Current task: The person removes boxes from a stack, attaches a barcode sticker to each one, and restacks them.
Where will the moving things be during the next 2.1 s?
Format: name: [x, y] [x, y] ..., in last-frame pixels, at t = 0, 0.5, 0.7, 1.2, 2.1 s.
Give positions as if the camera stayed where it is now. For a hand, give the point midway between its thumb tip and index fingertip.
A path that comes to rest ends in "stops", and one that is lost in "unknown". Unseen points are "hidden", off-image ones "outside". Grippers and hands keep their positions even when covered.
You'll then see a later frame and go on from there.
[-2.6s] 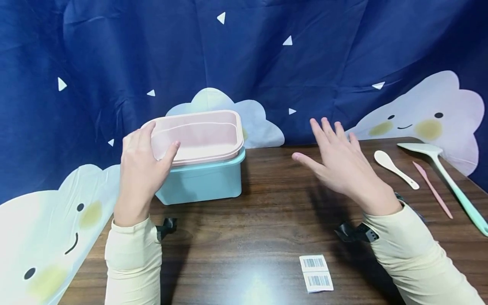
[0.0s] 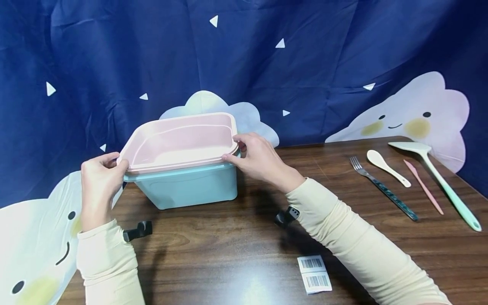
pink plastic tub: [181, 143] [182, 143] [182, 142] [178, 140] [173, 108]
left hand: [128, 158] [127, 156] [126, 156] [119, 152] [97, 127]
right hand: [233, 149] [234, 149] [234, 150] [233, 146] [246, 119]

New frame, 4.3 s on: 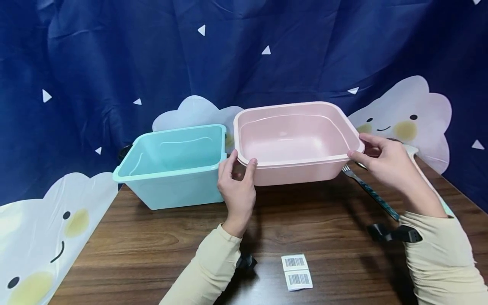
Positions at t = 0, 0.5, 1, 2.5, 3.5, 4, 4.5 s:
pink plastic tub: [296, 144] [291, 156] [289, 159] stops
left hand: [251, 154] [251, 161] [249, 164] [248, 166] [246, 173] [249, 196] [255, 213]
right hand: [358, 143] [347, 152] [342, 155] [342, 156] [337, 157] [327, 185] [303, 227]

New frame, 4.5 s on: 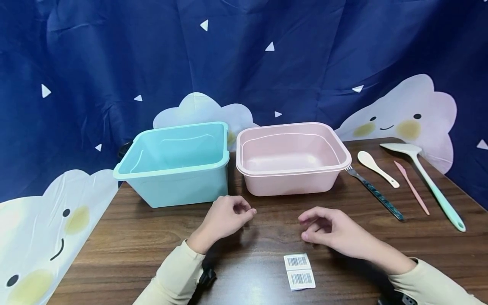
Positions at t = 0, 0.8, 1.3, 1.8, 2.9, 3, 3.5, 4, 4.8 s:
barcode sticker backing sheet: [300, 272] [299, 272] [298, 264] [295, 256] [287, 245] [286, 241] [272, 217] [266, 206] [262, 202]
single barcode sticker: [297, 262] [295, 262] [295, 254] [293, 247] [285, 236] [283, 232] [269, 207] [264, 195] [262, 191]
left hand: [258, 212] [260, 219] [262, 220] [262, 220] [266, 220] [267, 218] [267, 205] [262, 203] [258, 199]
right hand: [306, 227] [299, 250] [298, 248] [297, 243] [290, 230] [288, 226] [277, 203] [271, 191] [270, 194]

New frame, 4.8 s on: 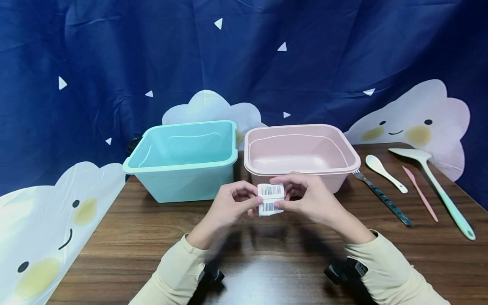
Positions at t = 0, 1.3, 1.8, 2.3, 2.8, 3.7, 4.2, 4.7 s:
right hand: [279, 194] [278, 194] [277, 197] [276, 197] [276, 196] [277, 193] [281, 189] [287, 182]

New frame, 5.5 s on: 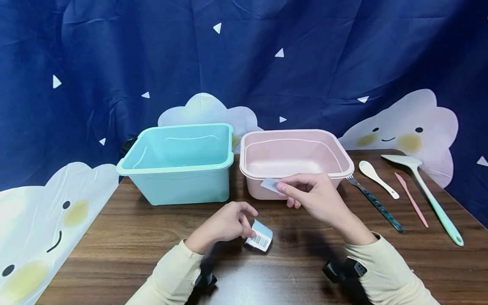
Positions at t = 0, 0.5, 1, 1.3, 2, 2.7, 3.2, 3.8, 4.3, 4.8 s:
barcode sticker backing sheet: [260, 236] [256, 241] stops
single barcode sticker: [271, 185] [270, 188] [261, 189] [253, 184] [243, 182] [230, 186] [209, 186] [194, 182] [189, 178] [190, 176]
left hand: [261, 227] [257, 233] [255, 212] [247, 197] [237, 179] [225, 183] [206, 185] [193, 182] [188, 180] [189, 180]
right hand: [284, 187] [281, 188] [275, 189] [269, 185] [255, 184] [240, 188] [223, 191] [209, 191] [202, 192] [200, 193]

